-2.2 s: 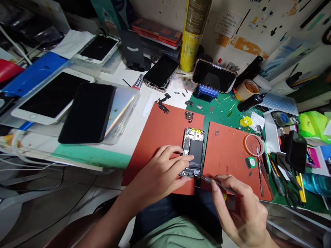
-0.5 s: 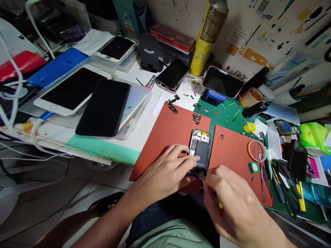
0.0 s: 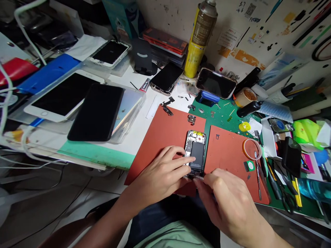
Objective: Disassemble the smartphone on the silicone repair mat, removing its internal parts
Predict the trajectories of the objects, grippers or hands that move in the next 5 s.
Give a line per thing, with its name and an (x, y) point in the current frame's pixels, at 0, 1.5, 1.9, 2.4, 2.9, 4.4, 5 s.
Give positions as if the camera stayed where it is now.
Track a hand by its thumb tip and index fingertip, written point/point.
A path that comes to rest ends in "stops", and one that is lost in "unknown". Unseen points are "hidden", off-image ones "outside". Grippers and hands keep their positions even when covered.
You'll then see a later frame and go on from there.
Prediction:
silver precision screwdriver with red cap: (199, 178) (211, 182) (217, 177) (281, 216) (281, 221) (258, 216) (183, 200)
left hand: (184, 173)/(189, 175) (189, 178)/(189, 175) (190, 175)/(192, 174) (201, 173)/(206, 175) (231, 167)/(238, 167) outside/(240, 210) (177, 188)/(181, 186)
right hand: (207, 186)/(200, 192) (213, 189)/(213, 188) (219, 174)/(227, 177) (279, 211)/(290, 221) (282, 217)/(291, 227) (259, 228)/(270, 240) (206, 182)/(199, 174)

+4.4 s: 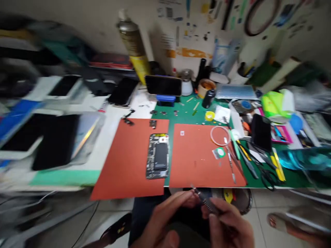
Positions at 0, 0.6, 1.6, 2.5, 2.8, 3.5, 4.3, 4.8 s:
silver precision screwdriver with red cap: (206, 202) (128, 207) (131, 201) (113, 174) (110, 181) (161, 178) hidden hidden
small black phone component with thin arm: hidden hidden hidden (189, 172) (186, 177) (190, 176) (218, 145) (202, 143)
left hand: outside/(190, 200) (131, 195)/(134, 192) (142, 187)/(147, 178) (132, 170)/(135, 173) (137, 177)/(139, 177) (181, 176)/(184, 185) unknown
right hand: (210, 213)/(216, 222) (162, 182)/(156, 176) (161, 180)/(153, 180) (202, 188)/(186, 179) (201, 190)/(182, 186) (199, 188)/(193, 191) (218, 140)/(217, 141) (206, 138)/(205, 141)

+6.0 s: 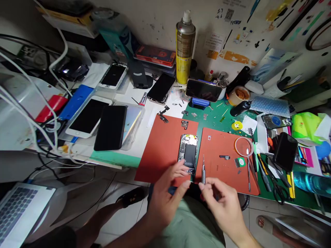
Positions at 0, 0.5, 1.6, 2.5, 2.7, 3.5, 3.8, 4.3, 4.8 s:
opened smartphone with exposed battery: (188, 154) (188, 150) (178, 156) (187, 169) (190, 171) (192, 173) stops
silver precision screwdriver with red cap: (203, 174) (205, 160) (197, 152) stops
black squeeze bottle with needle tip: (240, 108) (240, 108) (247, 109) (229, 182) (229, 181) (230, 177) (230, 176) (233, 180) (234, 180)
left hand: (186, 178)/(185, 162) (194, 155)/(182, 137) (165, 149)/(181, 143) (175, 162)/(194, 159) (179, 164)/(196, 161) (180, 168)/(195, 163) (181, 168)/(196, 163) (182, 168)/(198, 161) (182, 167)/(199, 162)
right hand: (200, 185)/(199, 189) (204, 167)/(206, 177) (239, 106)/(249, 101) (222, 190)/(222, 170) (225, 188)/(222, 166) (228, 184)/(222, 164) (230, 182)/(221, 164) (237, 183)/(225, 168) (237, 183)/(225, 167)

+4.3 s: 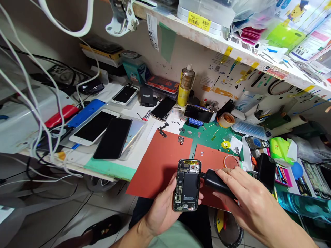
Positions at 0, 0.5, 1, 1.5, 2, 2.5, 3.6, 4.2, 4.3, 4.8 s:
opened smartphone with exposed battery: (187, 185) (187, 185) (186, 172) (189, 174) (191, 175) (190, 175) (179, 176) (176, 171) (177, 172) (176, 182)
black squeeze bottle with needle tip: (219, 184) (220, 184) (226, 201) (221, 205) (220, 205) (220, 205) (232, 131) (227, 130) stops
left hand: (177, 179)/(192, 173) (178, 178)/(193, 174) (175, 163)/(191, 160) (178, 164)/(193, 162) (178, 165)/(196, 166) (179, 166)/(196, 167) (172, 168)/(180, 165) (172, 163)/(175, 158) (175, 166)/(178, 159) (180, 175)/(178, 171)
right hand: (224, 189)/(214, 176) (224, 190)/(214, 175) (225, 208)/(223, 191) (226, 215)/(217, 197) (226, 215)/(215, 195) (227, 215)/(216, 194) (225, 131)/(232, 126) (202, 184)/(199, 195) (190, 193)/(184, 205) (187, 199)/(174, 205)

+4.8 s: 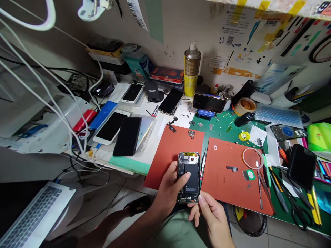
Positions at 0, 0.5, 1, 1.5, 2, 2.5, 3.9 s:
left hand: (191, 172)/(189, 167) (197, 175)/(197, 174) (199, 175)/(198, 175) (198, 173)/(198, 175) (197, 172)/(197, 169) (200, 171)/(197, 171) (199, 173)/(199, 172)
right hand: (200, 196)/(188, 199) (202, 202)/(189, 202) (203, 202)/(191, 203) (204, 201)/(192, 201) (204, 199)/(191, 198) (204, 198)/(193, 195) (207, 198)/(196, 188)

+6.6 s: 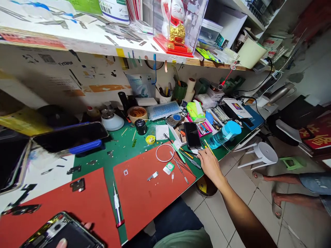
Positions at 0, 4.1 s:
thin metal pry tool: (196, 152) (160, 150)
right hand: (201, 155)/(198, 155) (163, 136)/(167, 133)

